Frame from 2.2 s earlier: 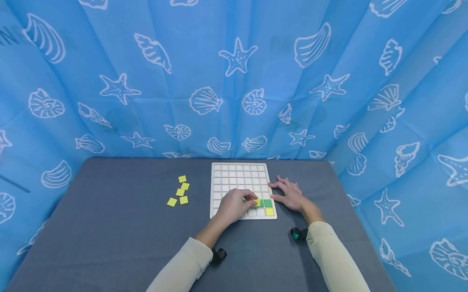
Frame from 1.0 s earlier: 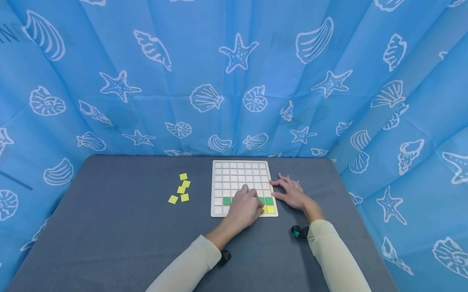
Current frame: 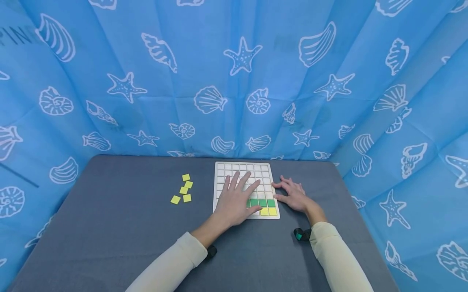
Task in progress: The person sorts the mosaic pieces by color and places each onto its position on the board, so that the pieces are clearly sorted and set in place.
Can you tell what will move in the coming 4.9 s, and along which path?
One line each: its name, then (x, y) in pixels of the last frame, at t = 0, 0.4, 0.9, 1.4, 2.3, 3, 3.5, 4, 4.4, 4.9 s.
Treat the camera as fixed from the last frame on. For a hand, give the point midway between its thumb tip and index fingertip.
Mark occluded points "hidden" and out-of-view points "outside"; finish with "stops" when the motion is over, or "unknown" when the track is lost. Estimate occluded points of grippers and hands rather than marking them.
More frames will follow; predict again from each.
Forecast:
yellow square tile: (187, 198) (187, 198) (187, 198) (187, 198) (187, 198) (187, 197) (194, 191) (210, 187) (218, 186) (230, 188)
left hand: (265, 194) (254, 190) (235, 185) (217, 183) (195, 197) (193, 199) (199, 193) (214, 187) (223, 185) (235, 188)

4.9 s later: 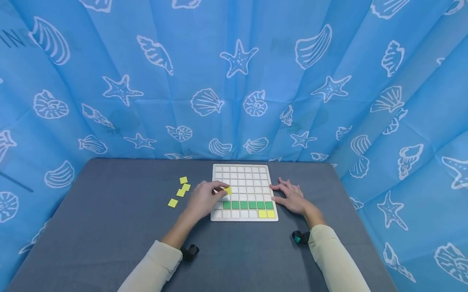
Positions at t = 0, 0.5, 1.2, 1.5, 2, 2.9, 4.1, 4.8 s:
yellow square tile: (227, 191) (241, 196) (252, 210) (252, 213) stops
left hand: (233, 190) (245, 196) (258, 210) (259, 212) (260, 214) (261, 218) unknown

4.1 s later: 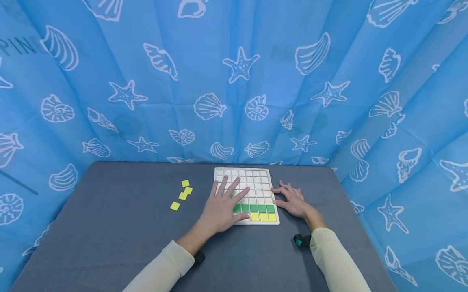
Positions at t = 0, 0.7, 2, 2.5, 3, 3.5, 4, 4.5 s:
yellow square tile: (188, 191) (188, 191) (188, 191) (189, 189) (191, 188) (198, 185) (212, 186) (224, 190)

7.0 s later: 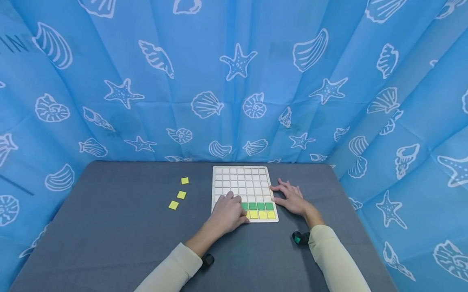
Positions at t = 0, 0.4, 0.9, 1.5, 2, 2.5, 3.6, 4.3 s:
left hand: (252, 217) (250, 201) (241, 191) (226, 188) (211, 181) (198, 179) (189, 180) (191, 183)

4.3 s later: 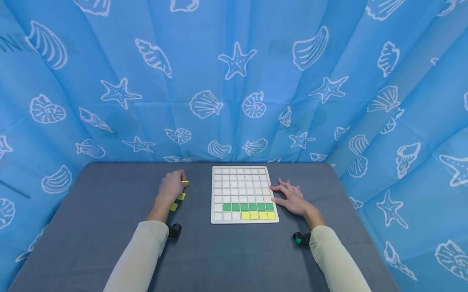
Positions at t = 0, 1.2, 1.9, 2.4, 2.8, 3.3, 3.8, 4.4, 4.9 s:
yellow square tile: (185, 182) (202, 181) (219, 194) (230, 206) (234, 211) (237, 215) stops
left hand: (190, 184) (206, 180) (223, 191) (234, 204) (238, 209) (242, 215) (242, 217) (245, 208) (241, 195)

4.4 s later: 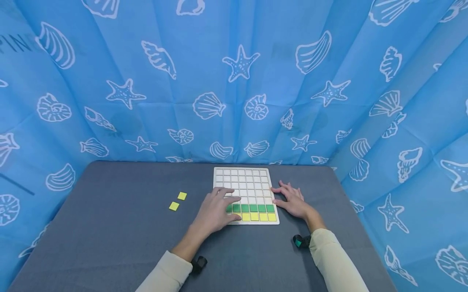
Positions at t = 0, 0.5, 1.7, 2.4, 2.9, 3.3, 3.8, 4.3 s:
yellow square tile: (182, 195) (182, 195) (182, 195) (182, 195) (181, 195) (180, 197) (180, 196) (190, 190)
left hand: (246, 209) (242, 196) (209, 185) (190, 191) (187, 198) (187, 199) (188, 199) (197, 190)

